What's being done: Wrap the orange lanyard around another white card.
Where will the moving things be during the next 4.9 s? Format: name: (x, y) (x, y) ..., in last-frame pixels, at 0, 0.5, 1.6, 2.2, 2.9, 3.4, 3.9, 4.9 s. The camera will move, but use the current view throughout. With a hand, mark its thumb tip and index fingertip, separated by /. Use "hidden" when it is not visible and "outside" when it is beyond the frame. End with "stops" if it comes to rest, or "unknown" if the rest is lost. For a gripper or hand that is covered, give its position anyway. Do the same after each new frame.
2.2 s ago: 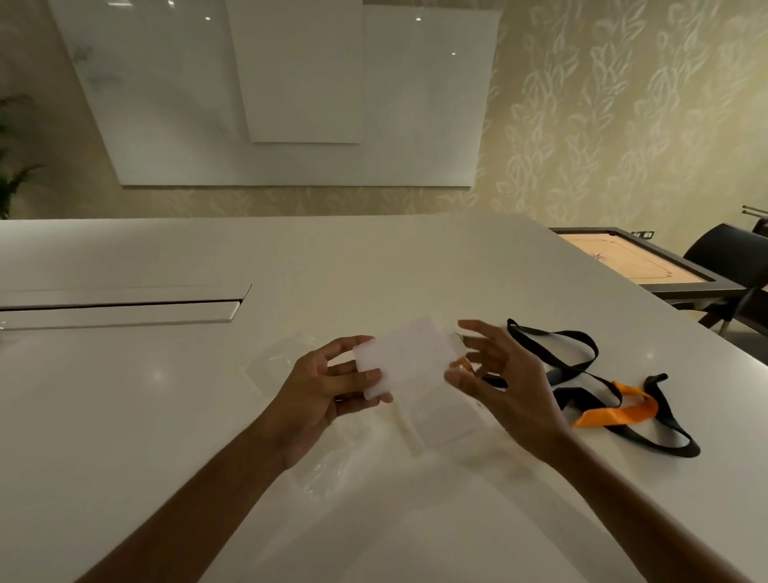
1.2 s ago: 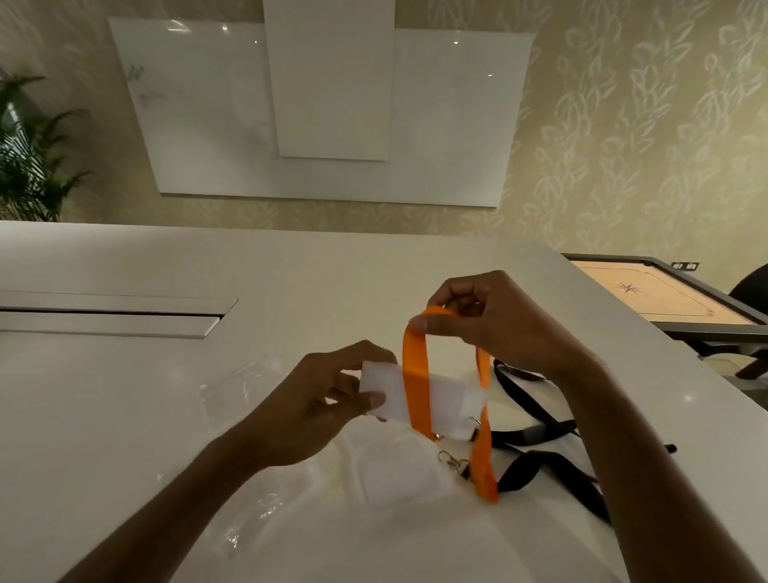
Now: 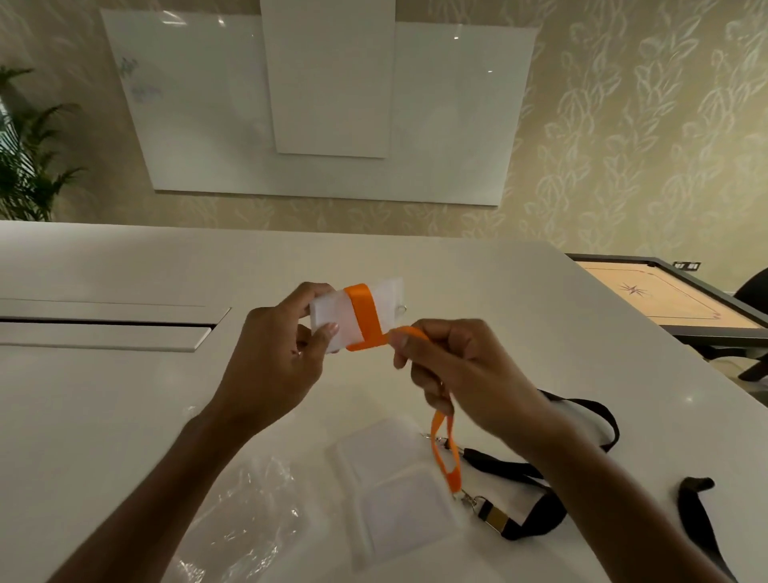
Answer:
white card in clear holder: (356, 315) (428, 382) (361, 337) (374, 345) (382, 372) (375, 360) (376, 376) (419, 546)
orange lanyard: (384, 337) (423, 370) (378, 337) (392, 352) (393, 359) (380, 355) (380, 371) (425, 546)
left hand: (340, 321)/(330, 290) (386, 373)/(396, 337) (347, 348)/(328, 333) (392, 362)/(383, 292) (375, 343)/(378, 323) (354, 337)/(371, 323) (368, 352)/(381, 336) (334, 483)/(344, 445)
right hand: (396, 332)/(395, 370) (454, 305)/(413, 308) (411, 325)/(399, 323) (416, 322)/(397, 332) (406, 330)/(404, 321) (376, 355)/(373, 344) (396, 359)/(402, 327) outside/(402, 484)

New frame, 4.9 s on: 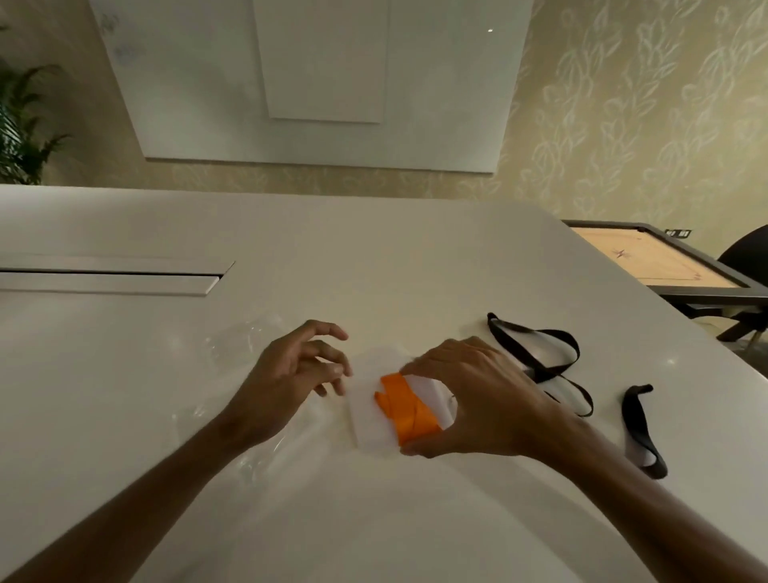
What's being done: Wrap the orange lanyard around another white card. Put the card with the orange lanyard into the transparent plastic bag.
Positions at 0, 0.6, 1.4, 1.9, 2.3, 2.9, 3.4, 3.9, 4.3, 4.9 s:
white card in clear holder: (402, 412) (399, 489) stops
orange lanyard: (407, 410) (404, 487) stops
transparent plastic bag: (266, 442) (274, 404) (305, 370) (346, 389) (337, 399) (335, 397) (338, 399) (346, 406) (331, 414) (331, 435)
left hand: (335, 371)/(343, 346) (290, 416)/(260, 385) (306, 386)/(296, 368) (395, 429)/(345, 335) (381, 439)/(339, 349) (378, 436)/(347, 352) (384, 443)/(354, 355) (386, 455)/(353, 355) (357, 447)/(338, 365) (354, 473)/(345, 382)
right hand: (400, 455)/(390, 376) (402, 535)/(389, 434) (346, 375)/(358, 354) (370, 382)/(373, 382) (367, 389)/(363, 376) (360, 392)/(355, 366) (368, 384)/(370, 362) (357, 413)/(348, 404) (374, 404)/(371, 370) (417, 531)/(397, 443)

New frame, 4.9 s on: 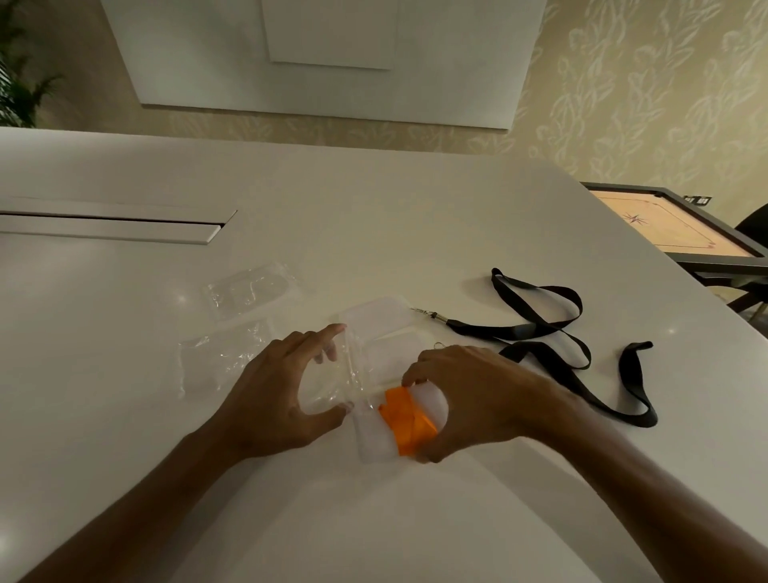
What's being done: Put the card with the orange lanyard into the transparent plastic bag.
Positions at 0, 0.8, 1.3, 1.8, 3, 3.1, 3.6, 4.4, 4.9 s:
white card in clear holder: (402, 422) (395, 370) (376, 390) (372, 394) (336, 380) (335, 375) (339, 400) (334, 401) (353, 410)
orange lanyard: (407, 421) (390, 372) (376, 394) (357, 418) (328, 398) (328, 391) (340, 409) (334, 414) (352, 416)
transparent plastic bag: (334, 377) (346, 386) (354, 396) (362, 406) (336, 383) (335, 380) (338, 401) (333, 405) (353, 409)
left hand: (354, 407)/(347, 324) (376, 423)/(360, 330) (401, 420)/(374, 336) (402, 429)/(370, 359) (387, 418)/(364, 314) (377, 409)/(366, 326) (349, 365)/(351, 354) (339, 361)/(349, 361) (341, 363)/(329, 356)
right hand: (412, 459)/(397, 383) (394, 411)/(383, 333) (375, 387)/(376, 338) (362, 403)/(361, 337) (360, 392)/(357, 385) (368, 379)/(366, 374) (381, 379)/(372, 360) (381, 381)/(376, 375) (394, 358)/(396, 364)

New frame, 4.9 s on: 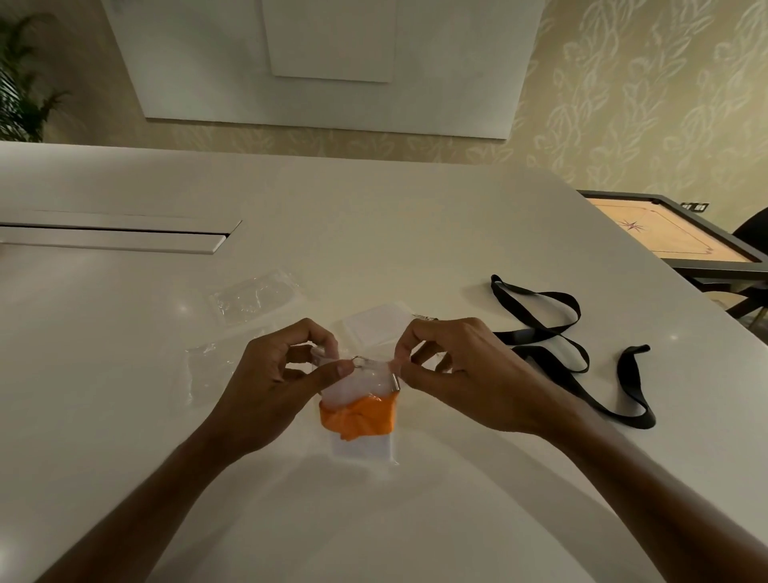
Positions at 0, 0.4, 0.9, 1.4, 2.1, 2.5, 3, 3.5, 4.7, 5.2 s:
white card in clear holder: (359, 411) (368, 416) (368, 408) (365, 399) (361, 402) (362, 411) (361, 409) (356, 411) (214, 325) (104, 326)
orange lanyard: (358, 417) (368, 422) (368, 411) (365, 403) (361, 402) (362, 412) (361, 411) (356, 411) (215, 317) (104, 324)
transparent plastic bag: (359, 411) (368, 416) (368, 409) (365, 399) (361, 402) (362, 411) (361, 409) (356, 411) (217, 325) (107, 321)
left hand: (346, 367)/(335, 360) (355, 366)/(347, 371) (329, 352)/(333, 354) (320, 347)/(331, 338) (319, 347)/(328, 346) (331, 354)/(338, 351) (331, 354)/(337, 350) (330, 353)/(335, 349) (210, 354)/(199, 311) (73, 347)/(88, 326)
right hand: (398, 361)/(399, 368) (403, 357)/(394, 337) (405, 358)/(401, 350) (419, 354)/(406, 360) (400, 354)/(393, 359) (397, 352)/(392, 366) (393, 350)/(391, 361) (392, 354)/(395, 370) (223, 309)/(258, 282) (94, 351)/(104, 323)

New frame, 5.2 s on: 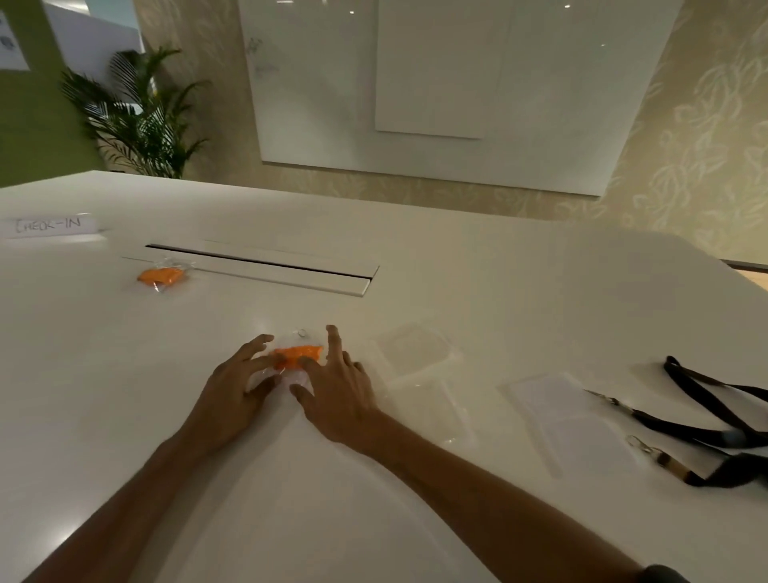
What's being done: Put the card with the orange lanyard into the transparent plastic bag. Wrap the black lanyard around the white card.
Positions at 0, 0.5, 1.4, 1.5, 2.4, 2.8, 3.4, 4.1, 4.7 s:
white card in clear holder: (296, 359) (245, 326) (206, 286) stops
orange lanyard: (296, 357) (245, 324) (207, 283) stops
transparent plastic bag: (296, 355) (249, 320) (208, 283) stops
white card in clear holder: (588, 446) (588, 446) (588, 446) (588, 446) (588, 446) (588, 446) (588, 446) (567, 452) (582, 421)
left hand: (273, 375)/(284, 358) (215, 340)/(229, 317) (188, 307)/(189, 285) (185, 303)/(188, 282) (169, 285)/(169, 272) (220, 303)/(222, 303) (439, 402)/(433, 394) (613, 487)/(552, 425) (568, 430)/(580, 432)
right hand: (293, 383)/(298, 356) (237, 347)/(248, 325) (193, 310)/(198, 285) (192, 303)/(198, 281) (199, 304)/(212, 318) (234, 337)/(248, 345) (491, 407)/(495, 400) (621, 487)/(609, 430) (654, 479)/(677, 396)

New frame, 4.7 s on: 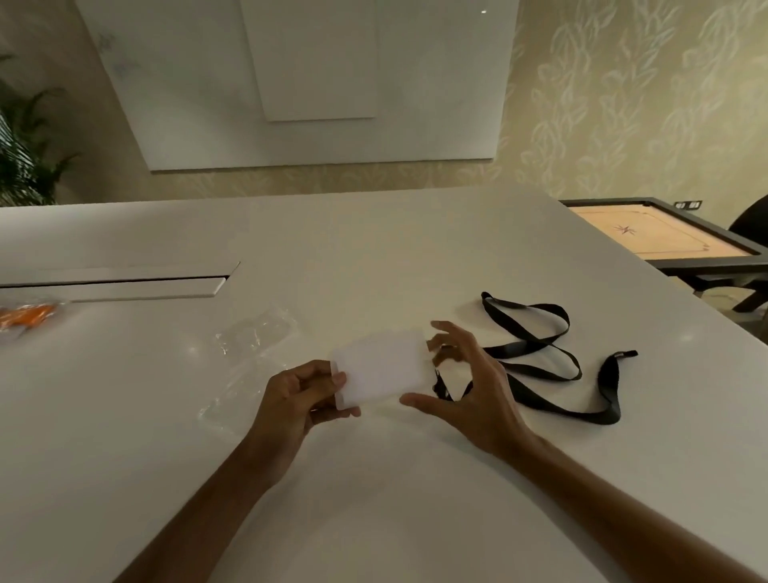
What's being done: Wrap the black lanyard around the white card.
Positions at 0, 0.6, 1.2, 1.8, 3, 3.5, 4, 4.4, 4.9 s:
white card in clear holder: (382, 368) (322, 322) (391, 386) (391, 363) (362, 268) (420, 318) (388, 263) (347, 250) (358, 259)
black lanyard: (552, 406) (421, 365) (405, 344) (388, 375) (389, 263) (419, 300) (387, 265) (363, 259) (367, 257)
left hand: (341, 379)/(354, 378) (301, 347)/(297, 348) (362, 385)/(361, 378) (356, 379)/(348, 336) (334, 264)/(320, 267) (377, 306)/(362, 298) (348, 271)/(330, 265) (328, 258)/(305, 260) (340, 271)/(318, 273)
right hand: (401, 403)/(426, 328) (399, 350)/(399, 370) (372, 321)/(378, 308) (367, 297)/(359, 311) (401, 234)/(389, 263) (453, 208)/(411, 211) (410, 279)/(390, 263) (376, 275)/(376, 267) (390, 257)/(380, 248)

